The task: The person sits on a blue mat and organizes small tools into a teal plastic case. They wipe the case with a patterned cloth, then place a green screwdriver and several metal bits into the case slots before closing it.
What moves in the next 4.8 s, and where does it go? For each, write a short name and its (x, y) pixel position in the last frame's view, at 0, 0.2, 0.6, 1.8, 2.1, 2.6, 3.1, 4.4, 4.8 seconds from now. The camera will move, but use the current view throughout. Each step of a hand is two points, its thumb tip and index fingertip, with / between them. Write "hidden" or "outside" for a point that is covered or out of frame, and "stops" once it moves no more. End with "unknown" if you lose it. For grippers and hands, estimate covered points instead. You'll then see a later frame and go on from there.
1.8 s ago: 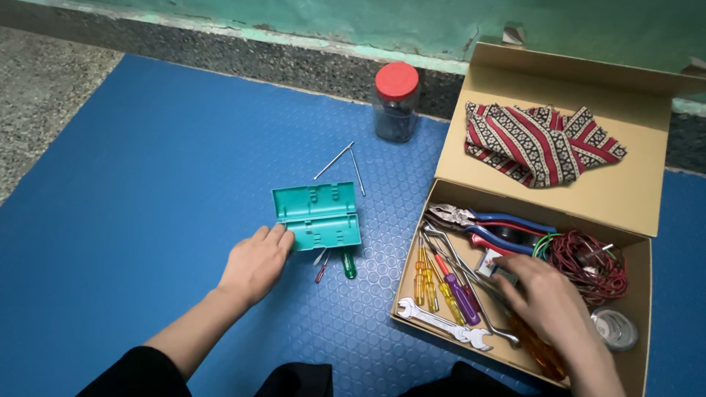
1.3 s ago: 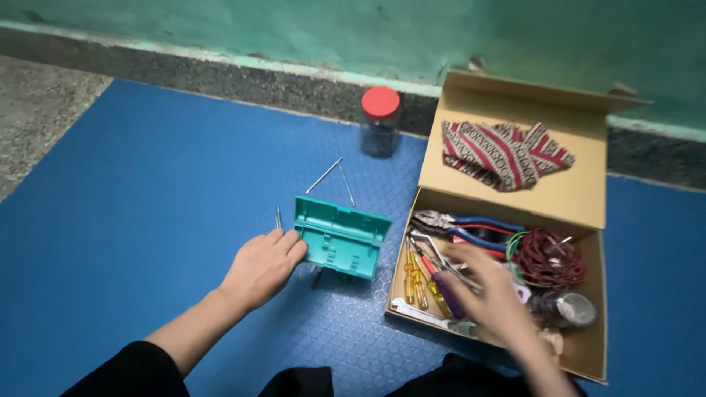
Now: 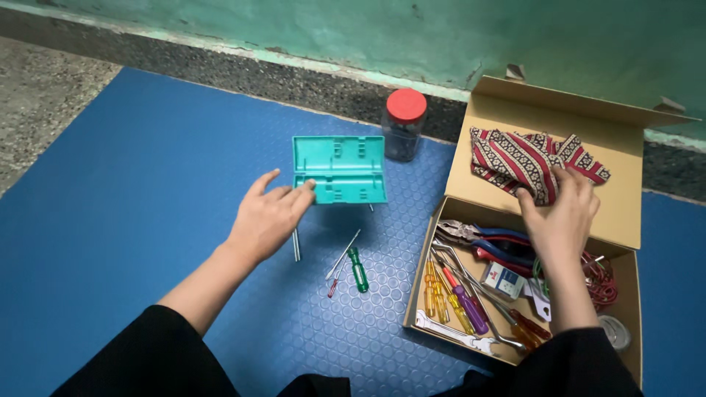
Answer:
teal plastic case: (339, 170) (344, 179) (348, 186) (352, 234) (341, 209) (352, 193) (347, 194) (342, 185) (344, 184)
red patterned cloth: (534, 165) (534, 165) (467, 185) (347, 194) (354, 173) (311, 182) (324, 218) (366, 283) (351, 218)
left hand: (299, 204)/(308, 193) (299, 210)/(302, 202) (298, 212)/(298, 205) (328, 189)/(343, 188) (323, 191)/(321, 194) (310, 188)/(332, 184) (298, 186)/(317, 190) (341, 193)/(326, 181) (332, 202)/(342, 202)
right hand: (515, 193)/(555, 172) (517, 198)/(542, 176) (509, 195)/(514, 177) (354, 231)/(355, 204) (363, 220)/(370, 177) (334, 220)/(326, 178) (357, 248)/(340, 211) (359, 249)/(351, 228) (366, 226)/(365, 200)

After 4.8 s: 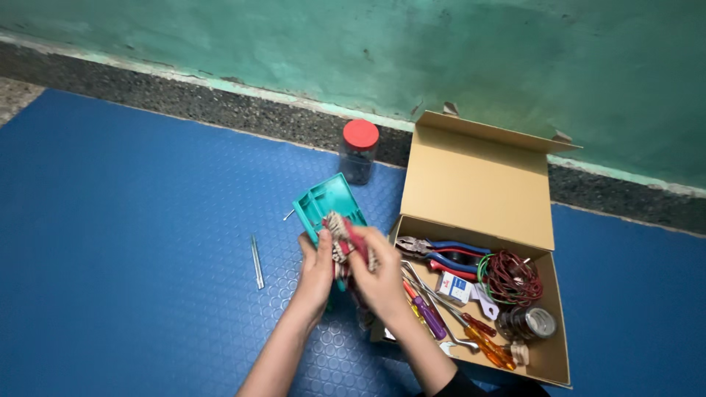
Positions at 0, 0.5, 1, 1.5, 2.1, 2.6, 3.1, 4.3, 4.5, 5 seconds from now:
teal plastic case: (329, 215) (331, 247) (333, 259) (332, 259) (322, 247) (322, 261) (324, 256) (317, 247) (317, 246) (291, 254)
red patterned cloth: (343, 247) (387, 199) (362, 203) (368, 191) (289, 228) (346, 332) (414, 247) (368, 283) (370, 281) (373, 229)
left hand: (322, 233)/(325, 231) (301, 236)/(339, 234) (308, 246)/(343, 240) (295, 248)/(333, 243) (279, 246)/(317, 241) (277, 249)/(303, 242) (309, 256)/(313, 244) (312, 254)/(311, 238) (314, 254)/(312, 239) (284, 260)/(283, 250)
right hand: (355, 252)/(352, 229) (404, 227)/(395, 191) (375, 240)/(363, 229) (390, 242)/(379, 215) (314, 288)/(297, 255) (332, 273)/(329, 247) (444, 234)/(440, 221) (351, 257)/(347, 242) (353, 257)/(353, 242) (406, 206)/(386, 182)

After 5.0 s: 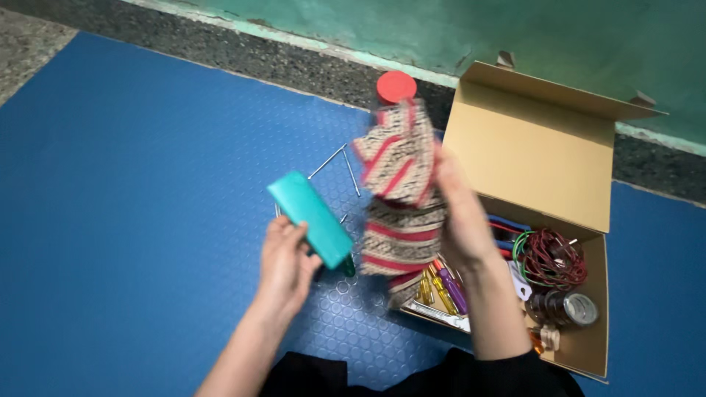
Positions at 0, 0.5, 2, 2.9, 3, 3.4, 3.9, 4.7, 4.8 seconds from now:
teal plastic case: (310, 218) (326, 237) (342, 221) (406, 215) (403, 215) (399, 228) (342, 214) (365, 233) (364, 233)
red patterned cloth: (399, 198) (307, 210) (500, 135) stops
left hand: (302, 224)/(301, 214) (301, 222)/(311, 210) (336, 256)/(334, 242) (349, 240)/(347, 230) (347, 234)/(353, 229) (359, 239)/(359, 243) (314, 232)/(314, 233) (331, 241)/(335, 235) (330, 238)/(334, 231)
right hand: (442, 170)/(418, 143) (361, 199)/(358, 187) (434, 135)/(435, 127) (433, 244)/(421, 225) (428, 251)/(416, 230) (433, 257)/(421, 235) (422, 275)/(418, 258) (340, 286)/(353, 247) (342, 275)/(357, 242)

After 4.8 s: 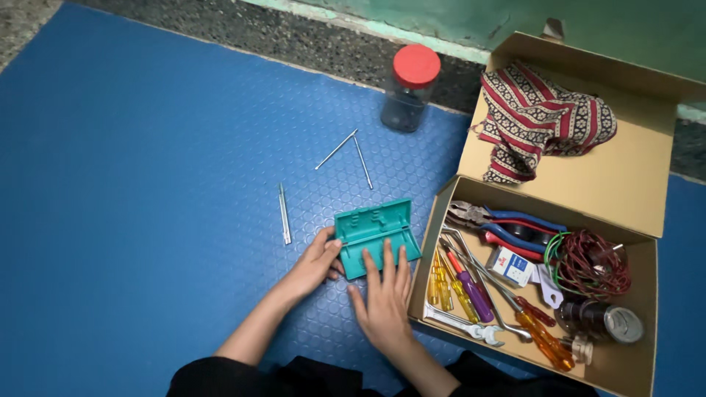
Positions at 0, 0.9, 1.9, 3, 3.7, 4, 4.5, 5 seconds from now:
teal plastic case: (376, 237) (369, 227) (371, 212) (359, 217) (341, 204) (338, 236) (424, 236) (440, 191)
green screwdriver handle: hidden (323, 266) (349, 231) stops
left hand: (339, 242)/(344, 232) (325, 253)/(314, 221) (336, 237)/(334, 222) (330, 246)/(324, 229) (285, 213)/(311, 193) (314, 213)/(327, 204) (336, 204)/(341, 187) (312, 248)/(317, 226)
right hand: (351, 285)/(368, 249) (360, 320)/(356, 295) (399, 274)/(402, 244) (390, 281)/(391, 240) (397, 270)/(399, 238) (403, 263)/(409, 223) (465, 227)/(467, 207) (456, 229)/(460, 198)

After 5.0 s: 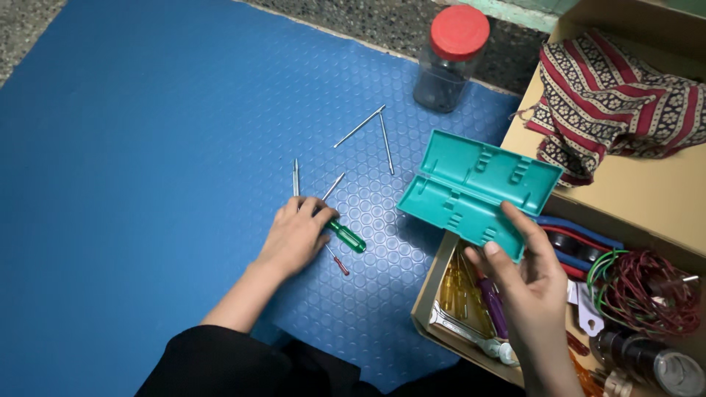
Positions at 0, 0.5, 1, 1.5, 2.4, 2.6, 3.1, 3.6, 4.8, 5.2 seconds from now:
teal plastic case: (479, 194) (479, 189) (469, 191) (492, 179) (442, 205) (426, 211) (430, 214) (430, 216) (426, 213) (405, 229)
green screwdriver handle: (347, 236) (338, 236) (342, 232) (373, 283) (421, 288) (418, 287) (360, 237) (392, 245) hidden hidden
left hand: (327, 239)/(335, 215) (329, 231)/(334, 213) (333, 229)/(334, 212) (350, 281)/(350, 284) (358, 227)/(360, 209) (357, 223)/(359, 208) (300, 177)/(311, 170) (305, 181)/(316, 166) (380, 238)/(375, 215) (385, 223)/(377, 199)
right hand: (492, 245)/(503, 206) (486, 243)/(501, 201) (479, 245)/(491, 204) (505, 242)/(509, 210) (479, 255)/(478, 215) (468, 259)/(465, 215) (476, 264)/(473, 222) (478, 266)/(473, 225) (466, 268)/(465, 226) (460, 279)/(455, 230)

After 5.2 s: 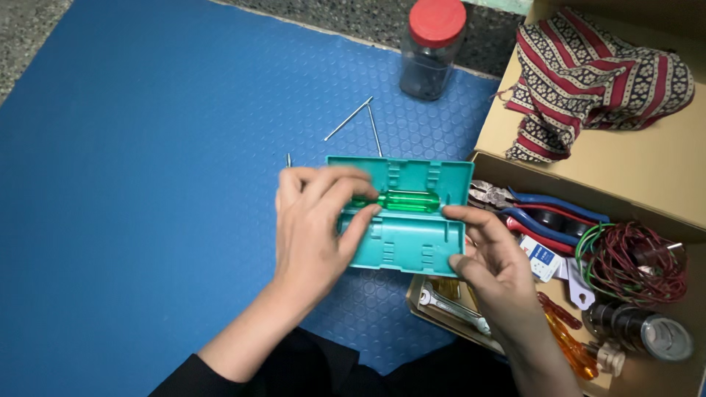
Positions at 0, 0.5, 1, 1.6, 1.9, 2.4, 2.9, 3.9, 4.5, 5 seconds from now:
teal plastic case: (399, 215) (392, 215) (392, 216) (392, 217) (387, 217) (372, 195) (374, 203) (345, 213) (350, 231) (354, 226)
green screwdriver handle: (397, 201) (396, 203) (401, 202) (400, 203) (397, 203) (375, 187) (376, 194) (349, 186) (350, 260) (366, 267)
left hand: (376, 209)/(366, 185) (358, 195)/(363, 186) (353, 187)/(368, 187) (368, 207)/(363, 185) (359, 196)/(362, 188) (329, 195)/(336, 188) (343, 206)/(335, 183) (330, 240)/(324, 185) (313, 237)/(300, 196) (317, 230)/(319, 204)
right hand: (455, 261)/(448, 213) (453, 253)/(448, 196) (452, 253)/(449, 197) (447, 257)/(448, 199) (444, 258)/(445, 200) (423, 253)/(424, 215) (388, 300)/(383, 277) (350, 203)/(357, 187) (348, 263)/(346, 241) (360, 265)/(362, 246)

